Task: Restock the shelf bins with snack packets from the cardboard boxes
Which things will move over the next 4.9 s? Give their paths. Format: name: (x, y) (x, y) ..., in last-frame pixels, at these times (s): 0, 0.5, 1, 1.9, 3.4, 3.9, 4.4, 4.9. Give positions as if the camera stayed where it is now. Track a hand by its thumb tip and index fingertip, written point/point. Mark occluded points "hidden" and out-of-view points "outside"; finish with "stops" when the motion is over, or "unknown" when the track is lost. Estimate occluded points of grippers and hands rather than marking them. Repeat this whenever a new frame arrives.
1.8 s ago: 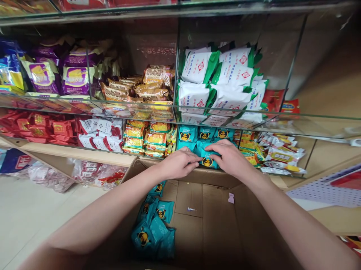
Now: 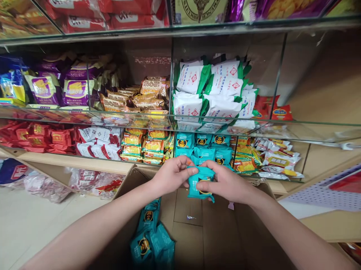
teal snack packet: (201, 184) (196, 175) (196, 162) (203, 164) (202, 160) (200, 157) (202, 160) (202, 161)
left hand: (201, 170)/(194, 170) (199, 168)/(196, 162) (198, 170)/(194, 159) (186, 170)/(188, 149) (182, 163)/(186, 146) (191, 166)/(192, 148) (194, 170)/(186, 163) (193, 163)/(189, 162)
right hand: (198, 185)/(198, 173) (197, 182)/(201, 172) (200, 168)/(205, 163) (200, 168)/(200, 159) (201, 167)/(199, 153) (204, 157)/(204, 152) (209, 141)/(213, 138) (212, 141)/(215, 140)

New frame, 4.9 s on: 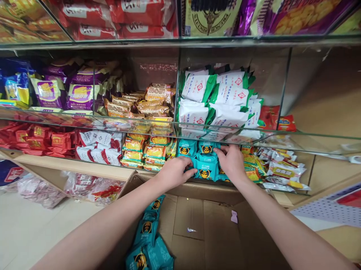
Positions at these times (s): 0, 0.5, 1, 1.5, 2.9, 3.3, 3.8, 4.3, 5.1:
left hand: (197, 171)/(192, 169) (200, 168)/(203, 156) (209, 165)/(204, 147) (194, 181)/(192, 176) (206, 166)/(200, 151) (212, 169)/(211, 150) (190, 237)/(185, 227) (192, 231)/(191, 226) unknown
right hand: (215, 148)/(219, 147) (215, 151)/(213, 151) (209, 154)/(209, 146) (213, 156)/(211, 151) (218, 149)/(216, 144) (215, 152)/(209, 141) (207, 185)/(210, 193) (205, 157)/(213, 150) (186, 199)/(183, 196)

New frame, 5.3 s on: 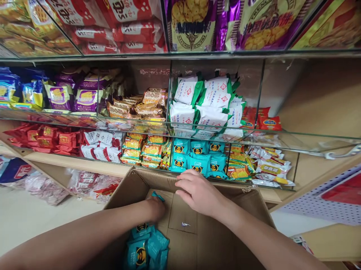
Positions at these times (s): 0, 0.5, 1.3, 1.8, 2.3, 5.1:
teal snack packet: (142, 229) (190, 180) (219, 154) (214, 148) (212, 148) (214, 149)
left hand: (150, 227)/(155, 221) (188, 171)/(181, 171) (190, 158)/(195, 153) (197, 149)/(201, 143) (195, 150)/(201, 142) (178, 244)/(183, 250)
right hand: (178, 191)/(177, 191) (190, 179)/(191, 162) (220, 158)/(218, 146) (218, 153)/(214, 147) (219, 152)/(216, 144) (189, 176)/(185, 179)

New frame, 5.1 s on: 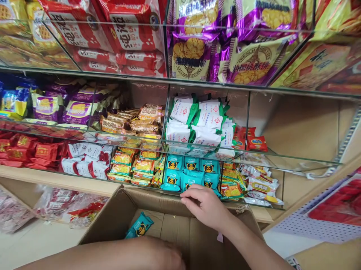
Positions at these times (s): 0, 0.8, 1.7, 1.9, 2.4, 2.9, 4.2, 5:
teal snack packet: hidden (184, 194) (168, 200) (164, 201) (178, 201) (180, 202) (177, 192) (195, 171)
left hand: outside (179, 187)/(181, 183) (170, 180)/(180, 177) (168, 179)/(182, 187) (182, 208)/(187, 194) (182, 222)/(189, 198) (178, 188)/(176, 188) (177, 182)/(184, 173)
right hand: (184, 199)/(180, 202) (189, 197)/(186, 189) (179, 227)/(173, 188) (189, 192)/(186, 178) (187, 193)/(189, 182) (188, 192)/(189, 184) (185, 198)/(187, 192) (199, 173)/(205, 165)

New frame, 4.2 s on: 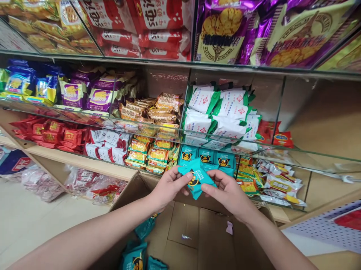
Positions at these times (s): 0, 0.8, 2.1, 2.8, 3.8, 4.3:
teal snack packet: (196, 178) (212, 161) (209, 156) stops
teal snack packet: (157, 210) (157, 210) (157, 210) (157, 210) (180, 232) (204, 185)
left hand: (195, 175)/(191, 176) (192, 170)/(199, 162) (201, 159)/(208, 154) (168, 231)/(170, 233) (187, 227)/(183, 218) (202, 170)/(193, 174)
right hand: (202, 186)/(202, 180) (215, 164)/(220, 156) (220, 158)/(220, 163) (212, 169)/(213, 176) (205, 182)/(204, 188) (207, 177)/(206, 175)

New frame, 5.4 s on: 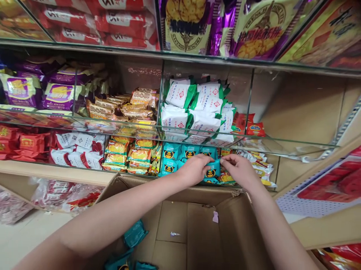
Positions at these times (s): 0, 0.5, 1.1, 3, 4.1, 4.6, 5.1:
teal snack packet: (135, 234) (135, 234) (135, 234) hidden (180, 180) (173, 181) (178, 184)
left hand: (210, 168)/(215, 163) (207, 181)/(212, 164) (199, 175)/(202, 165) (154, 245)/(146, 237) (168, 171)/(182, 185) (170, 175)/(167, 166) (174, 182)/(168, 174)
right hand: (221, 161)/(220, 162) (215, 168)/(221, 162) (211, 169)/(215, 170) (184, 187)/(187, 192) (186, 182)/(185, 171) (178, 185)/(178, 177) (182, 184)/(184, 173)

